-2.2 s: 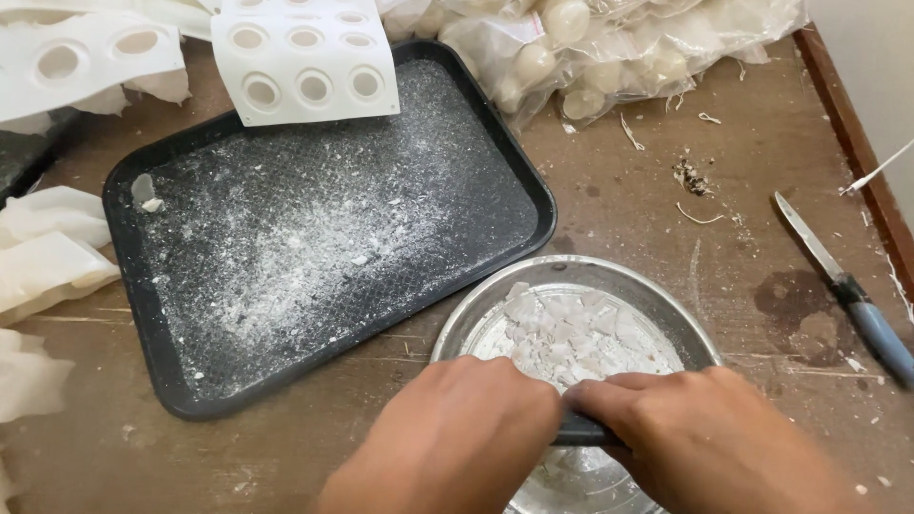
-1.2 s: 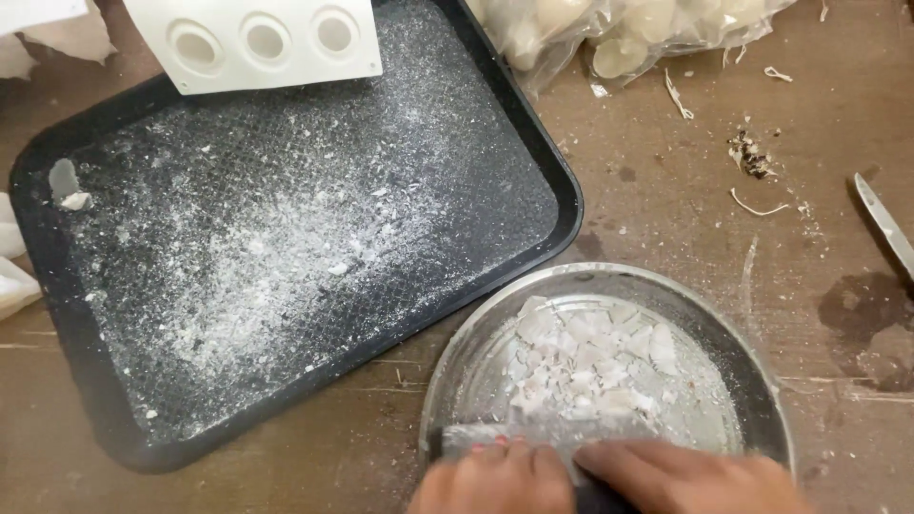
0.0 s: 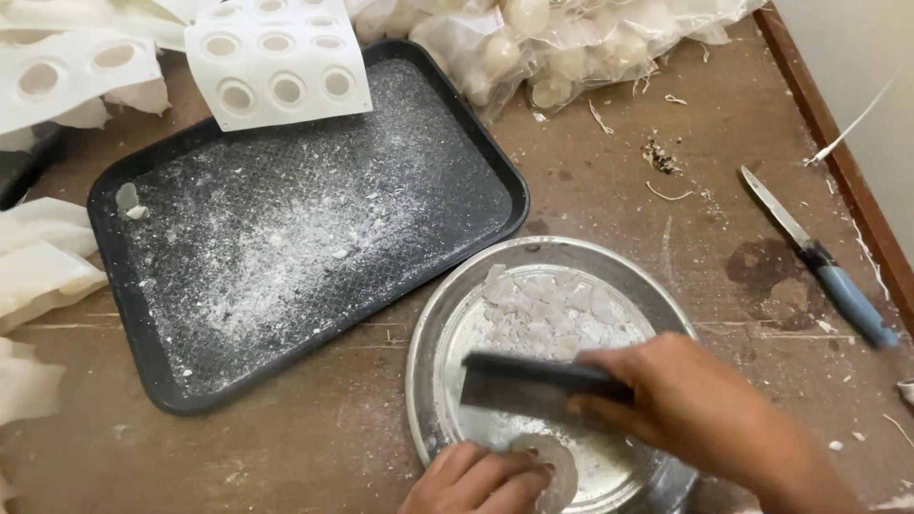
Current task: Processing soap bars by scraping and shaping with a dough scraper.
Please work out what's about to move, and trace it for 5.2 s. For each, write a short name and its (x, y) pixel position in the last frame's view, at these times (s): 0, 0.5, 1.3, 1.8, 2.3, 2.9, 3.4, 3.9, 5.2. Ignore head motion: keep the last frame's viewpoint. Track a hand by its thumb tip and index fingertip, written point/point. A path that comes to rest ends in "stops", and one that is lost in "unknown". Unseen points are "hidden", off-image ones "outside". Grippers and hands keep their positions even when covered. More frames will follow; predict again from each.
metal dough scraper with black handle: (550, 390) (567, 368) (560, 377) (571, 321) (565, 334) (562, 330) (558, 337) (530, 357) (552, 378)
round beige soap ball: (543, 471) (451, 410) (457, 423) (464, 428) (458, 433) (474, 436) (480, 397) (488, 384) (488, 384)
left hand: (539, 495)/(539, 470) (440, 455)/(420, 407) (449, 468)/(435, 433) (442, 456)/(435, 428) (437, 454)/(440, 433) (445, 453)/(453, 431) (490, 419)/(484, 376) (449, 390)/(381, 367) (508, 377)/(514, 337)
right hand: (576, 412)/(573, 393) (590, 403)/(600, 378) (569, 411)/(587, 376) (581, 352)/(599, 330) (588, 369)/(587, 338) (582, 357)/(584, 328) (593, 371)/(601, 341) (572, 392)/(574, 356) (562, 412)/(550, 365)

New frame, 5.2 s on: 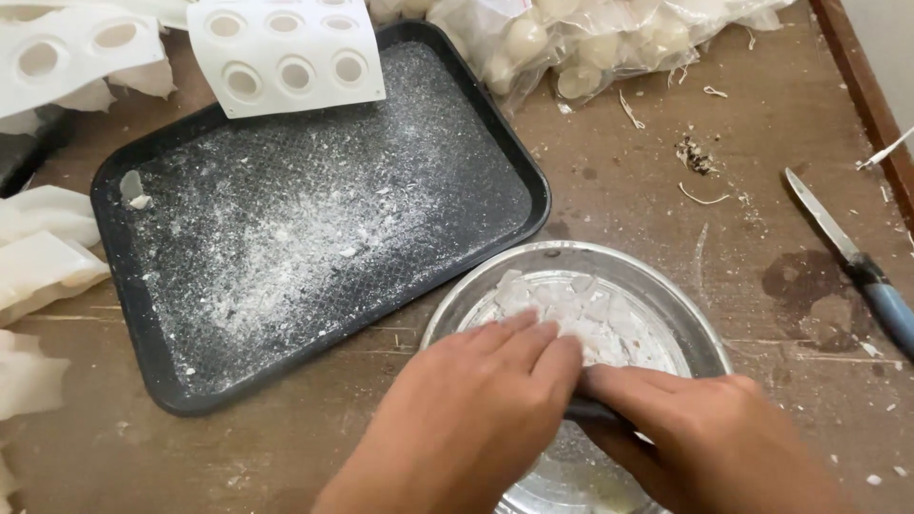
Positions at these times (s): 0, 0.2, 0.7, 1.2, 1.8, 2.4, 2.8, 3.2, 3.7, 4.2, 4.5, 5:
metal dough scraper with black handle: (583, 404) (597, 385) (579, 387) (579, 389) (617, 422) (595, 424) (587, 440) (579, 412) (596, 448) (564, 422) (558, 401) (605, 373)
round beige soap ball: (515, 411) (515, 411) (523, 434) (530, 459) (530, 459) (530, 459) (530, 459) (530, 459) (530, 459) (530, 459) (530, 459) (523, 425)
left hand: (535, 403)/(544, 360) (540, 482)/(476, 358) (570, 469)/(509, 411) (576, 473)/(484, 394) (644, 346)/(601, 328) (556, 342)/(525, 385) (548, 366)/(531, 390) (541, 349)/(524, 376) (588, 407)/(525, 437) (542, 379)/(507, 417) (546, 390)/(508, 359) (545, 469)/(512, 402)
right hand: (591, 440)/(578, 388) (632, 441)/(631, 388) (631, 440)/(640, 391) (622, 450)/(625, 404) (626, 460)/(635, 406) (623, 466)/(623, 417) (616, 466)/(622, 421) (611, 443)/(607, 397) (607, 476)/(595, 416) (572, 459)/(570, 416) (582, 437)/(579, 394) (646, 430)/(653, 389)

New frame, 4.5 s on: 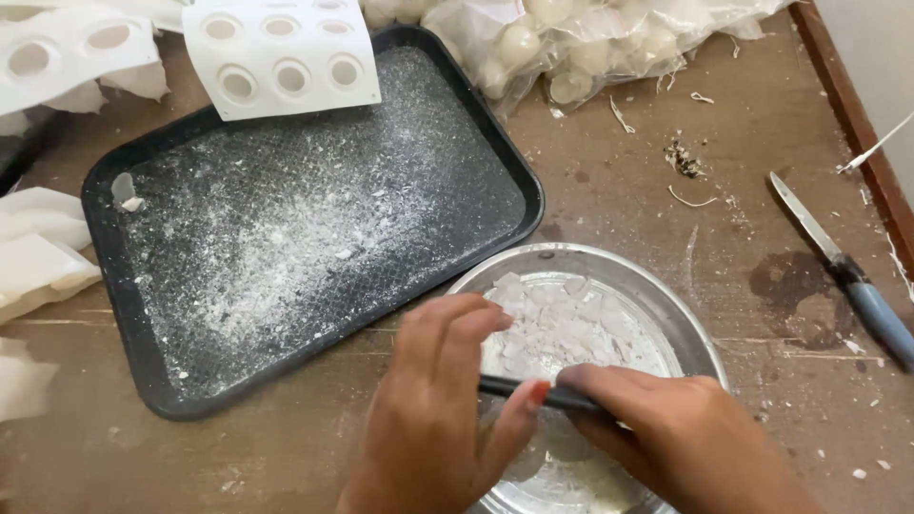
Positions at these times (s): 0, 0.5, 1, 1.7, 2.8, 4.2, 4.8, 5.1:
metal dough scraper with black handle: (550, 397) (596, 369) (561, 382) (539, 410) (578, 410) (574, 411) (572, 410) (561, 418)
round beige soap ball: (517, 448) (515, 421) (514, 408) (515, 393) hidden hidden hidden hidden
left hand: (537, 384)/(500, 354) (538, 465)/(504, 399) (557, 441)/(494, 390) (559, 437)/(487, 380) (517, 404)/(516, 420) (511, 408)/(512, 413) (507, 409)/(510, 415) (499, 428)/(506, 431)
right hand: (574, 431)/(570, 389) (636, 424)/(642, 384) (610, 423)/(621, 379) (594, 445)/(594, 405) (593, 426)/(573, 400) (588, 428)/(569, 400) (589, 428)/(578, 407) (601, 438)/(579, 421)

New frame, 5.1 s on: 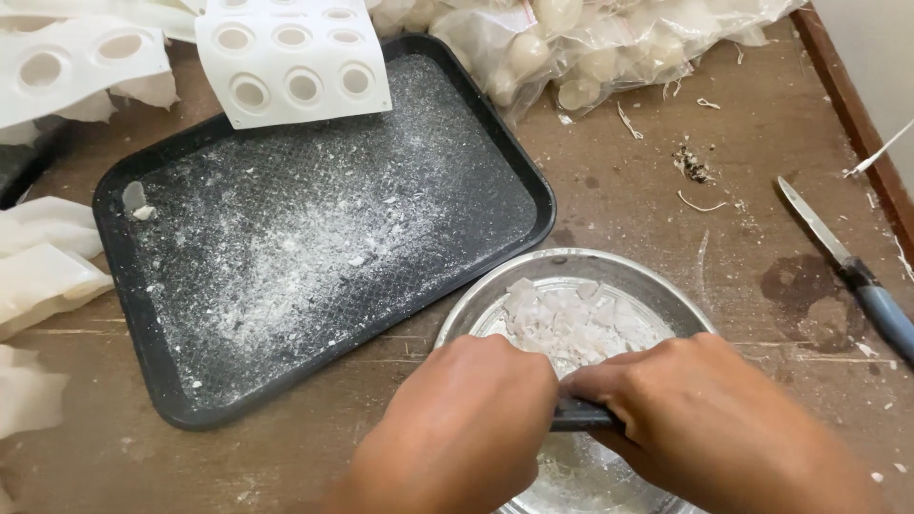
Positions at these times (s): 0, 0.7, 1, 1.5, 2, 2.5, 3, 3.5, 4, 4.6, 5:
metal dough scraper with black handle: (568, 413) (557, 412) (615, 429) (625, 424) (613, 443) (566, 419) (570, 413) (562, 400) (556, 403) (578, 407) (603, 365)
left hand: (509, 422)/(515, 426) (548, 429)/(533, 400) (559, 431)/(548, 437) (569, 422)/(564, 425) (557, 434)/(548, 439) (567, 429)/(547, 417) (538, 427)/(524, 428) (494, 420)/(504, 418) (513, 416)/(502, 415) (547, 390)/(551, 348) (552, 455)/(515, 355)
right hand: (608, 432)/(585, 417) (605, 449)/(581, 402) (630, 443)/(609, 403) (616, 445)/(598, 404) (645, 468)/(604, 415) (615, 461)/(595, 417) (619, 432)/(588, 396) (593, 416)/(580, 399) (596, 423)/(570, 400) (605, 415)/(578, 380) (644, 412)/(639, 380)

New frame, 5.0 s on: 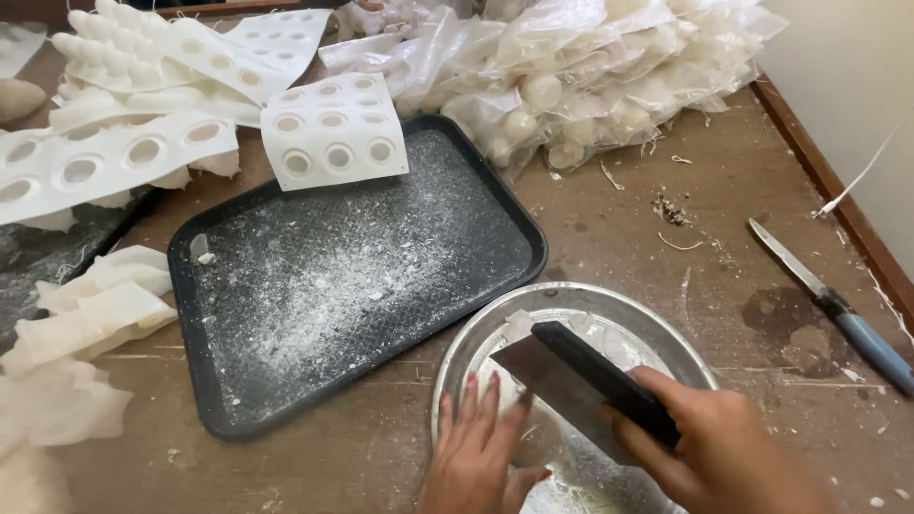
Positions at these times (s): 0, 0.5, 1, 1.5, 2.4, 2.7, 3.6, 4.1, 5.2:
metal dough scraper with black handle: (583, 388) (554, 384) (538, 402) (548, 403) (550, 414) (533, 420) (541, 421) (563, 391) (571, 417)
round beige soap ball: (531, 433) (519, 416) (524, 426) (524, 426) (524, 426) (524, 426) (524, 426) (524, 431) hidden
left hand: (546, 480)/(507, 384) (559, 432)/(501, 403) (510, 452)/(503, 362) (499, 418)/(495, 419) (474, 425)/(487, 434) (471, 429)/(489, 429) (513, 439)/(487, 357) (563, 465)/(517, 428) (494, 438)/(493, 444)
right hand: (620, 429)/(617, 402) (597, 423)/(593, 388) (577, 421)/(569, 401) (568, 428)/(568, 406) (582, 443)/(576, 420) (572, 445)/(557, 425) (601, 453)/(578, 411) (602, 430)/(596, 392) (581, 446)/(563, 407)

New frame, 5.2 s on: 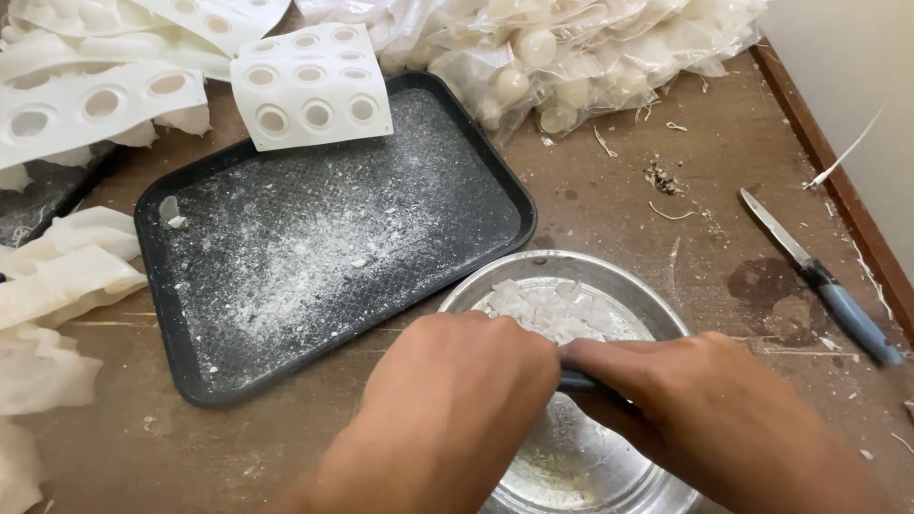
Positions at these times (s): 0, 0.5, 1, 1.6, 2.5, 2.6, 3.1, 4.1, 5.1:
metal dough scraper with black handle: (570, 380) (570, 383) (556, 385) (547, 366) (580, 407) (582, 400) (583, 343) (543, 373) (498, 347)
left hand: (492, 399)/(491, 405) (497, 406)/(495, 401) (502, 383)/(500, 389) (502, 378)/(499, 385) (515, 416)/(513, 407) (523, 401)/(520, 394) (516, 424)/(472, 346) (521, 418)/(498, 386) (513, 412)/(500, 382)
right hand: (579, 408)/(561, 370) (568, 414)/(567, 382) (569, 414)/(556, 372) (557, 388)/(538, 352) (584, 434)/(570, 379) (582, 422)/(572, 370) (614, 387)/(614, 355) (580, 411)/(579, 374) (524, 379)/(525, 357)

